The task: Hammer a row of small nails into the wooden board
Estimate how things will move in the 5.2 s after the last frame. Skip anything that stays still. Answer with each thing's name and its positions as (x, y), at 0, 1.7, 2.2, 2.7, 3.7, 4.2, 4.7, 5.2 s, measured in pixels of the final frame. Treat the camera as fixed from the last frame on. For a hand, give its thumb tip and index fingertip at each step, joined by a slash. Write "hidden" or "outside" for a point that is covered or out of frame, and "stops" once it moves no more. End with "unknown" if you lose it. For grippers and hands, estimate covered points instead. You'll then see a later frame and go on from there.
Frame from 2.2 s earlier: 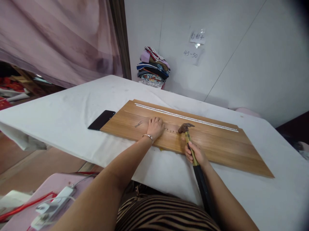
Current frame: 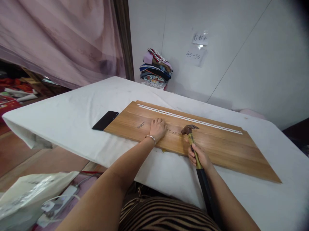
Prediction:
right hand: (191, 144)/(185, 142) (192, 145)/(189, 147) unknown

